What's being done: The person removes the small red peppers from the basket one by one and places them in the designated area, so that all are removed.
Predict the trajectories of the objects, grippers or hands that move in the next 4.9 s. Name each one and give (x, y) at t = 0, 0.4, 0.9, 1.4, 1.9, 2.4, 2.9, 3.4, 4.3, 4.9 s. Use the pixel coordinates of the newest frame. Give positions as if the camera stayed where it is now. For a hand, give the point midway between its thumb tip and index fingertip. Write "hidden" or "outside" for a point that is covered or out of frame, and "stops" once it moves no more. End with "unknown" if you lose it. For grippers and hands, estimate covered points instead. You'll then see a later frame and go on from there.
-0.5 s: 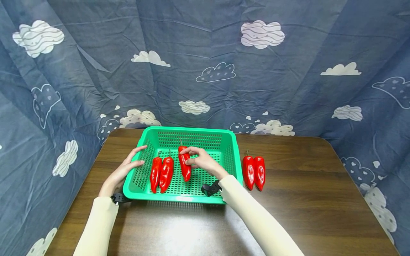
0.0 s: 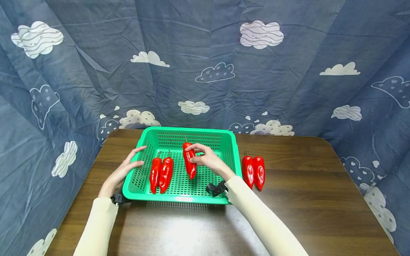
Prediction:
small red pepper: (190, 160) (197, 157) (206, 156) (217, 155) (226, 154) (235, 153) (243, 154) (252, 157) (265, 162) (271, 168)
right hand: (194, 155) (201, 151) (211, 149) (221, 149) (230, 148) (239, 147) (248, 148) (256, 149) (269, 155) (276, 160)

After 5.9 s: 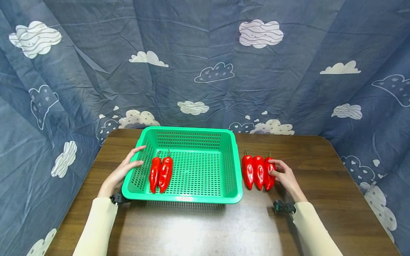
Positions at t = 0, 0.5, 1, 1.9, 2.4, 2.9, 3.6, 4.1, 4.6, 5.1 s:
right hand: (275, 165) (276, 165) (280, 161) (267, 155) (253, 149) (239, 149) (219, 150) (206, 153) (198, 154) (192, 155)

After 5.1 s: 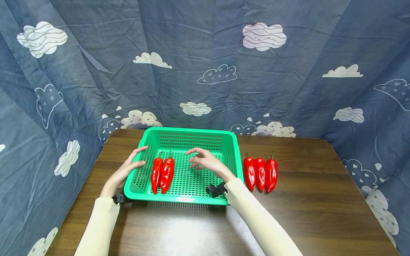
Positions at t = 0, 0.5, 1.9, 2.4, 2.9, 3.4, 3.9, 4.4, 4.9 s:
small red pepper: (167, 176) (167, 176) (167, 176) (168, 176) (170, 173) (173, 170) (178, 167) (183, 164) (190, 162)
right hand: (194, 156) (186, 161) (171, 169) (172, 168) (174, 166) (177, 162) (179, 158) (186, 155) (193, 154)

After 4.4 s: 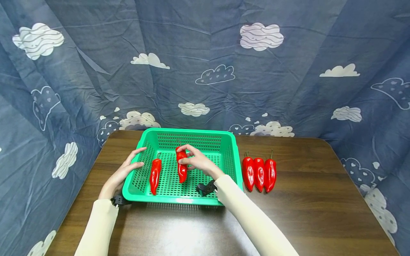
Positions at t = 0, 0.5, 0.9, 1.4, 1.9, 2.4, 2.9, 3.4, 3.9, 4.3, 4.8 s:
small red pepper: (182, 165) (188, 162) (196, 161) (207, 160) (217, 160) (224, 158) (234, 158) (242, 159) (252, 162) (260, 165) (268, 167)
right hand: (184, 156) (192, 154) (199, 153) (211, 151) (222, 150) (229, 148) (239, 149) (248, 150) (258, 153) (265, 156) (273, 157)

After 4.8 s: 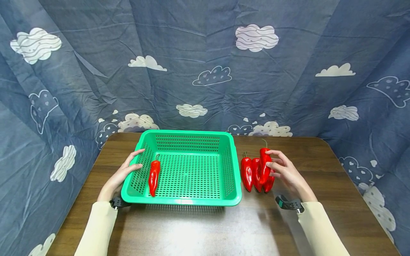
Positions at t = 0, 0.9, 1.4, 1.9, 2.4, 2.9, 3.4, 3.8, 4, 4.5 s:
small red pepper: (265, 166) (276, 169) (281, 172) (281, 175) (280, 177) stops
right hand: (271, 156) (281, 159) (287, 161) (285, 164) (285, 167) (286, 166) (291, 163) (287, 160) (282, 159) (269, 155)

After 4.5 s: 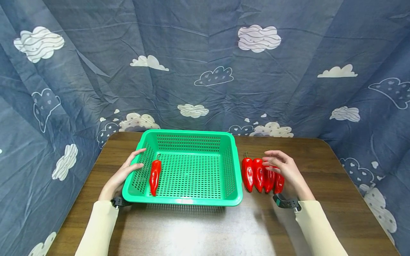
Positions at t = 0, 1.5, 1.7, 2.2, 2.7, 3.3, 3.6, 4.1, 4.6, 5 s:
right hand: (270, 155) (225, 150) (220, 151) (209, 154) (198, 157) (187, 160) (182, 162) (173, 166) (166, 169) (161, 170)

